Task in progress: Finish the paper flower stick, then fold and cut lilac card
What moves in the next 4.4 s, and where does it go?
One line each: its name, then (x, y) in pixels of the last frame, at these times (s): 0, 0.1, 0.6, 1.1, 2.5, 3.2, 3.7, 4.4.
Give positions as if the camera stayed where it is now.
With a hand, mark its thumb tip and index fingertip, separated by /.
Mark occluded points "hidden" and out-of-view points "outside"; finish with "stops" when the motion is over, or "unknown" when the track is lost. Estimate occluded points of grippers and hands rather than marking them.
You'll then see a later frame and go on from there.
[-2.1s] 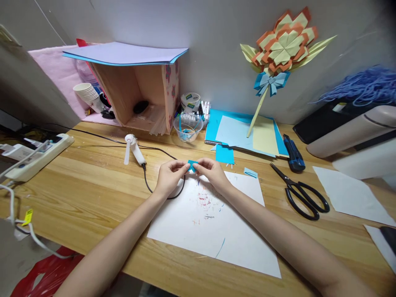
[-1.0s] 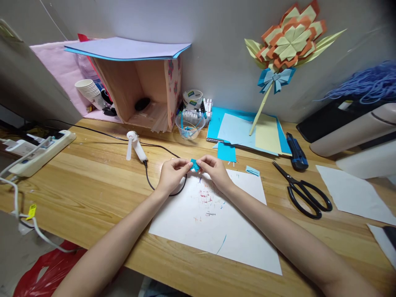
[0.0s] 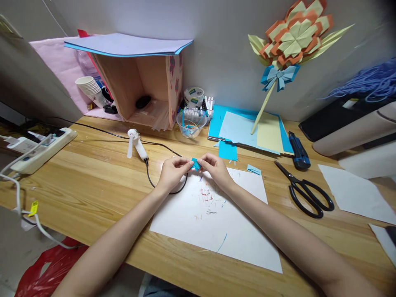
right hand: (198, 159)/(200, 165) (200, 157)/(199, 164) (197, 160)/(197, 164) (196, 161)/(197, 166) (194, 165)/(197, 165) (194, 165)/(194, 165) (196, 165)/(194, 159) (199, 165)/(198, 160)

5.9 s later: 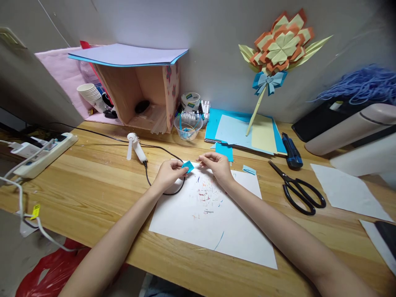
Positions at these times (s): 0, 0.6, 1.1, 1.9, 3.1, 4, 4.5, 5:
small folded blue paper piece: (188, 167) (188, 167) (188, 166) (188, 167) (192, 170) (199, 168) (209, 170) (280, 164)
left hand: (191, 169)/(187, 169) (190, 169)/(188, 169) (191, 169)/(187, 169) (190, 169)/(188, 170) (193, 171)/(191, 172) (194, 166)/(197, 164) (212, 170)/(208, 169) (289, 165)/(274, 165)
right hand: (200, 157)/(199, 159) (201, 156)/(201, 158) (199, 158)/(201, 158) (206, 151)/(206, 162) (216, 139)/(213, 138) (203, 170)/(204, 165) (242, 164)/(238, 168) (297, 192)/(300, 185)

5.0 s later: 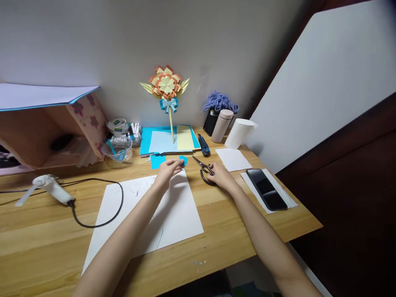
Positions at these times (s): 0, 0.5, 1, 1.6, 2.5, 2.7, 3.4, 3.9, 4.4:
small folded blue paper piece: (183, 161) (185, 159) (184, 161) (184, 161) (186, 163) (192, 166) (187, 161) stops
black scissors: (204, 169) (202, 168) (196, 178) (195, 180) (199, 174) (204, 170) (196, 178) (195, 180) (195, 181)
left hand: (185, 160)/(183, 163) (188, 157)/(186, 161) (186, 159)/(185, 162) (186, 161)/(184, 165) (189, 161)/(187, 164) (194, 166)/(192, 167) (190, 160)/(187, 164) stops
right hand: (209, 175)/(209, 169) (209, 161)/(194, 175) (202, 173)/(188, 189) (199, 176)/(190, 190) (200, 169)/(193, 180) (195, 171)/(195, 174) (200, 170)/(189, 186) (198, 174)/(187, 189) (197, 175)/(190, 190)

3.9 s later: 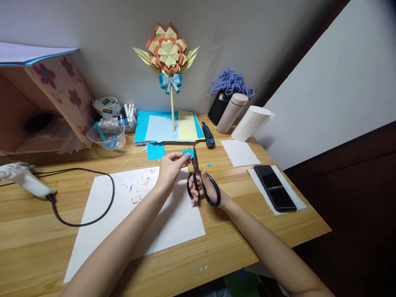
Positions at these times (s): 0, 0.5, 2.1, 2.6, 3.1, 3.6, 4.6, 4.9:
small folded blue paper piece: (188, 154) (187, 154) (121, 195) (52, 222) outside outside outside outside
black scissors: (199, 177) (198, 178) (191, 171) stops
white hot glue gun: (27, 179) (27, 179) (27, 179) (27, 179) (41, 187) (56, 197) (45, 210) (37, 211)
left hand: (193, 153)/(189, 158) (193, 153)/(189, 157) (125, 202)/(128, 203) (44, 216)/(58, 220) outside outside outside outside
right hand: (203, 170)/(188, 185) (202, 172)/(191, 187) (159, 181)/(158, 179) (75, 196)/(86, 191) unknown

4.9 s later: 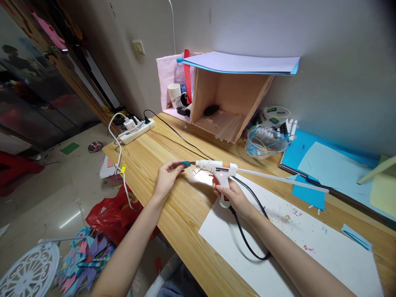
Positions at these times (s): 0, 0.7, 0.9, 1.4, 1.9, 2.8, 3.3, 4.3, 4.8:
small folded blue paper piece: (186, 163) (186, 165) (186, 164) (185, 164) (181, 165) (280, 193) (279, 199) (279, 203) (282, 203)
white hot glue gun: (220, 172) (220, 171) (219, 171) (225, 159) (209, 141) (211, 143) stops
left hand: (185, 165)/(184, 162) (185, 166)/(184, 163) (185, 166)/(184, 163) (185, 165)/(182, 163) (181, 164)/(180, 164) (284, 195)/(274, 190) (284, 201)/(276, 197) stops
right hand: (215, 184)/(213, 187) (215, 184)/(216, 191) (215, 184)/(217, 191) (219, 169)/(217, 169) (206, 147)/(204, 147) (290, 198)/(286, 195) (283, 201)/(282, 201) (283, 204)/(284, 205) (286, 202)/(283, 197)

